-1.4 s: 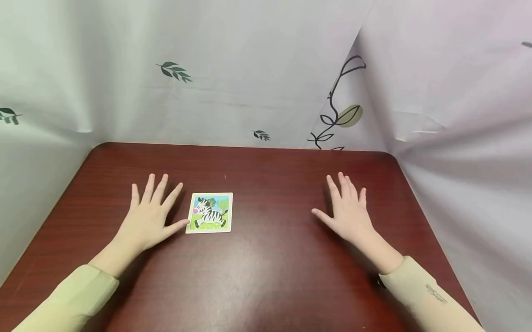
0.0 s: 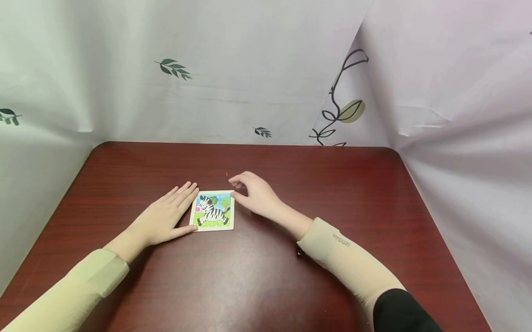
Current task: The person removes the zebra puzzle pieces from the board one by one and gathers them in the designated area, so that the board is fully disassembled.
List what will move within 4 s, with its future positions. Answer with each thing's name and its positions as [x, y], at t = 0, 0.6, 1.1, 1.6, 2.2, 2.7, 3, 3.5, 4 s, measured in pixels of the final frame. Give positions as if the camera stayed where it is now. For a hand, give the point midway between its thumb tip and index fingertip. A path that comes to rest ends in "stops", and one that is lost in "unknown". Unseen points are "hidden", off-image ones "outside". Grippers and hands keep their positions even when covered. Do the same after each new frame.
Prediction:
blue puzzle piece with zebra ears: [203, 200] [203, 200] [203, 200] [204, 200] [203, 199] [203, 198] [209, 188] [246, 181] [259, 181]
right hand: [225, 189] [205, 195] [197, 199] [197, 200] [197, 195] [196, 194] [205, 184] [241, 177] [255, 178]

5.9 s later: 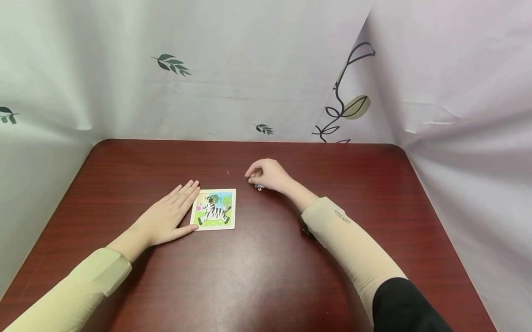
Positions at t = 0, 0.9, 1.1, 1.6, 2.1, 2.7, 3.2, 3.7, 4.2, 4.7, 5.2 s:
blue and dark green puzzle piece: [214, 198] [214, 198] [214, 198] [214, 198] [214, 198] [213, 197] [214, 196] [213, 195] [214, 193] [235, 179] [265, 177]
right hand: [243, 179] [211, 192] [209, 195] [208, 198] [206, 198] [206, 198] [206, 198] [207, 193] [207, 189] [228, 175] [260, 173]

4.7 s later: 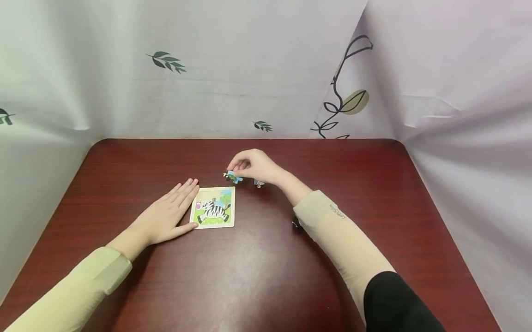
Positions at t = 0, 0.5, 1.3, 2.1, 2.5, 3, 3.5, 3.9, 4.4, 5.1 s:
blue and dark green puzzle piece: [234, 177] [264, 174] [282, 180] stops
right hand: [226, 173] [259, 170] [277, 176] [275, 176] [273, 172] [256, 177] [234, 188] [225, 193] [220, 197] [220, 197]

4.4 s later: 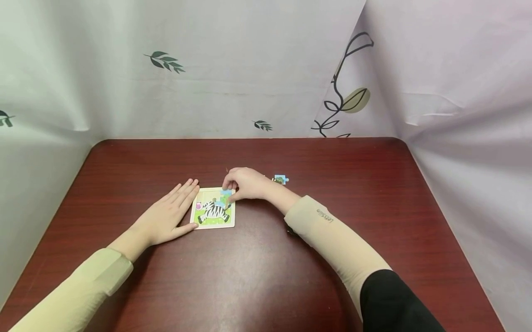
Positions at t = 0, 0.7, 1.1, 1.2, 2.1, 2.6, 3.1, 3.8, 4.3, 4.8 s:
blue and light green puzzle piece: [227, 196] [226, 195] [225, 195] [225, 195] [245, 181] [273, 172] [295, 175] [303, 178] stops
right hand: [220, 198] [220, 198] [220, 197] [219, 195] [240, 178] [269, 168] [293, 171] [301, 175] stops

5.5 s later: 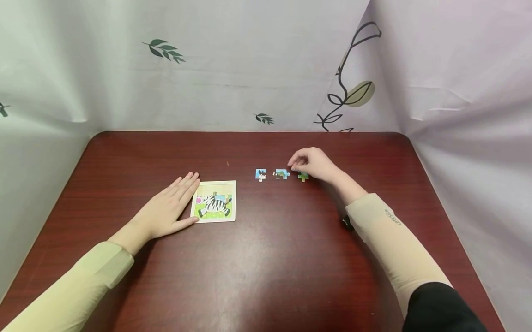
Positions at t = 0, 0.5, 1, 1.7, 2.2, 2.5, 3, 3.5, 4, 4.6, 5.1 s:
right hand: [288, 168] [258, 175] [230, 184] [207, 193] [200, 196] [199, 197] stops

